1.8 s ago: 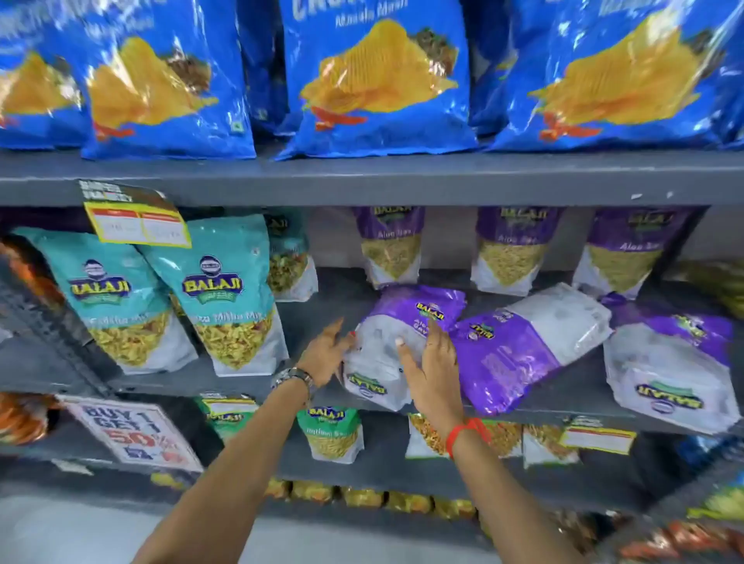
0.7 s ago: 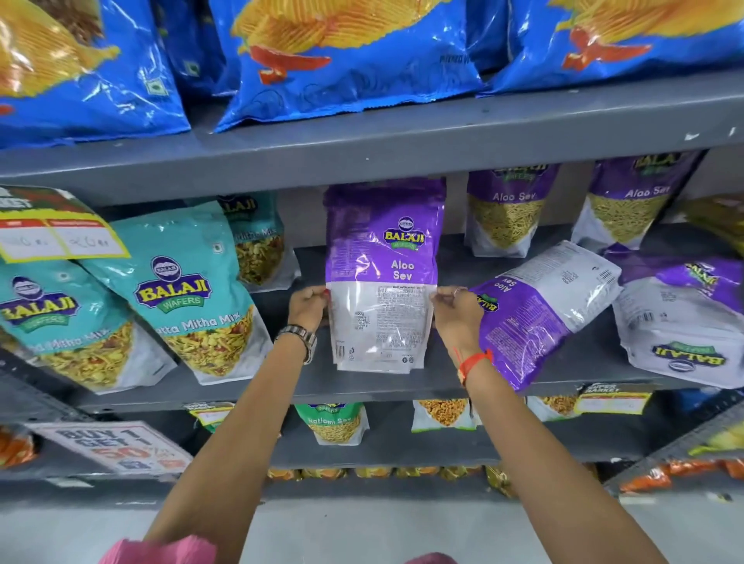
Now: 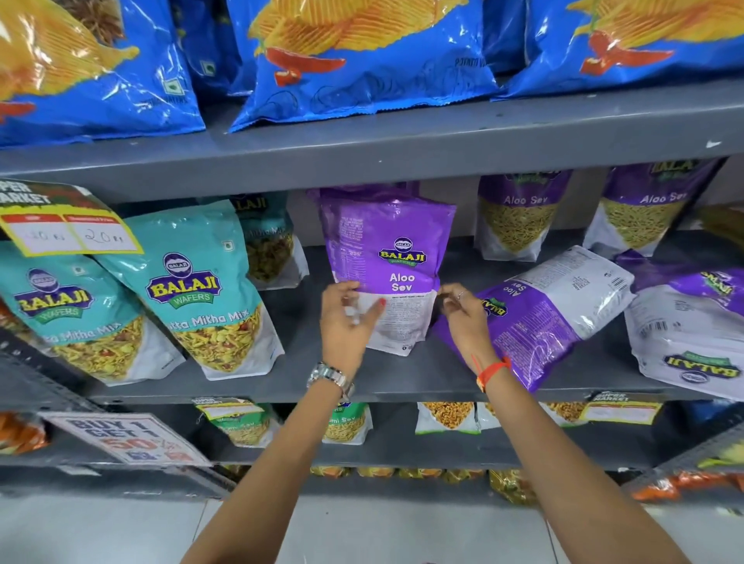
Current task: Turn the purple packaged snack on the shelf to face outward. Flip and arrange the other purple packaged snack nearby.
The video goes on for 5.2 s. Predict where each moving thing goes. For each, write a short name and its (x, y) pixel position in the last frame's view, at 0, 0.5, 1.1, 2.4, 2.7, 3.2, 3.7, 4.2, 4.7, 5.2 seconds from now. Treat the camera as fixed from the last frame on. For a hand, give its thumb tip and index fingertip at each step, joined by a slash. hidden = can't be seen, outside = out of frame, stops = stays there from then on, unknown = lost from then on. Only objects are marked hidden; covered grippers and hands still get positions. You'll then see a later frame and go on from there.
purple Balaji Aloo Sev pouch: (387, 271) (359, 268) (355, 267) (356, 294) stops
purple Balaji Aloo Sev pouch: (544, 314) (544, 314) (544, 314) (536, 320) (543, 317) (540, 302) (527, 262) (536, 261) (538, 265) (515, 265)
left hand: (382, 302)/(360, 285) (333, 281)/(339, 273) (317, 272)/(339, 276) (525, 423)/(534, 418) (540, 381)/(541, 382) (500, 359)/(507, 356) (460, 247)/(480, 258) (502, 263)/(468, 248) (561, 300)/(521, 269) (457, 255)/(452, 254)
right hand: (447, 305)/(431, 296) (392, 334)/(373, 324) (396, 254)/(392, 254) (496, 297)/(476, 295) (494, 292)/(482, 287) (493, 256)/(490, 256) (568, 219)/(559, 218) (605, 241)/(602, 238) (527, 308)/(556, 289) (571, 245)/(570, 244)

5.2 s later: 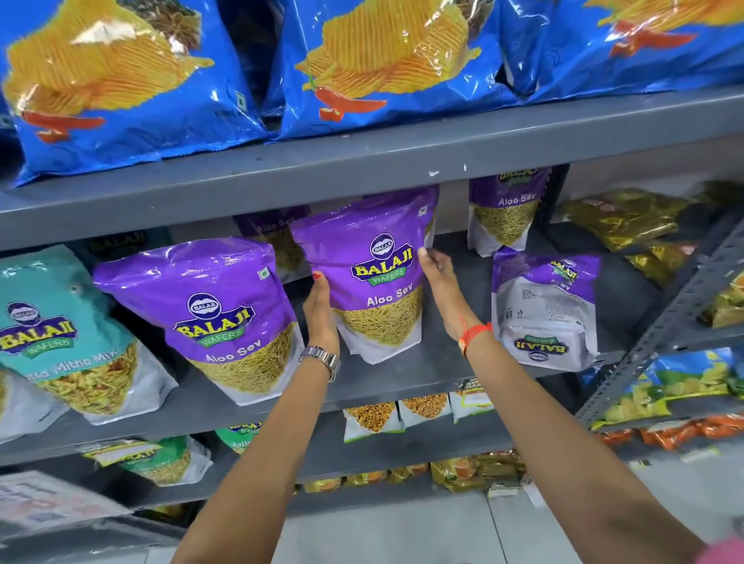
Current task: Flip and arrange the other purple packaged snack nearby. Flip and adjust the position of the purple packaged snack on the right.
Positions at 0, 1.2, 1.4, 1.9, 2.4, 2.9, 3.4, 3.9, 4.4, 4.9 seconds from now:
purple Balaji Aloo Sev pouch: (374, 276) (383, 295) stops
purple Balaji Aloo Sev pouch: (544, 309) (544, 309) (543, 309) (535, 310) (542, 278) (540, 246) (562, 255) (511, 252) stops
left hand: (321, 272)/(325, 270) (408, 350)/(355, 342) (497, 341)/(492, 324) (505, 293)/(506, 297) (496, 278)/(503, 281) (485, 278)/(482, 272) (601, 299)/(549, 262) (471, 272)/(466, 270) (461, 254)/(444, 250) (460, 254)/(453, 254)
right hand: (420, 252)/(421, 251) (503, 274)/(505, 261) (585, 281)/(579, 269) (599, 297)/(599, 304) (613, 282)/(597, 281) (606, 264)/(605, 258) (596, 287)/(591, 287) (564, 282)/(560, 270) (561, 242)/(558, 240) (565, 244)/(555, 246)

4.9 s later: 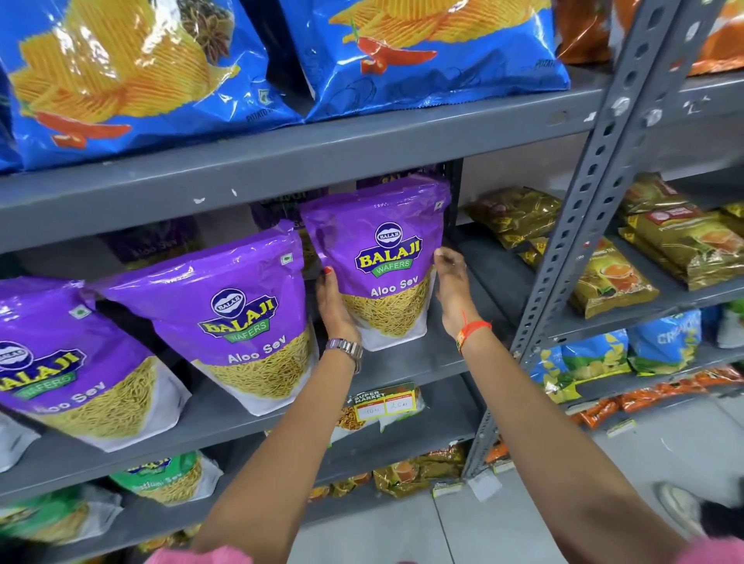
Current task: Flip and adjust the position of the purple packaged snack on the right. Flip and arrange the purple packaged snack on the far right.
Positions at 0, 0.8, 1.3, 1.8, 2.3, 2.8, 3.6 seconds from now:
purple Balaji Aloo Sev pouch: (232, 322) (232, 322) (232, 322) (232, 322) (232, 322) (244, 325) (282, 315)
purple Balaji Aloo Sev pouch: (382, 263) (399, 282) (435, 274) (470, 266) (469, 272) stops
left hand: (332, 268)/(333, 268) (341, 311)/(351, 312) (400, 322)/(400, 314) (421, 317)/(405, 306) (260, 395)/(232, 386) (232, 360)/(223, 352) (196, 401)/(178, 392)
right hand: (436, 251)/(432, 252) (445, 313)/(447, 307) (477, 314)/(475, 306) (489, 327)/(494, 317) (348, 366)/(368, 347) (285, 349)/(303, 334) (301, 391)/(311, 379)

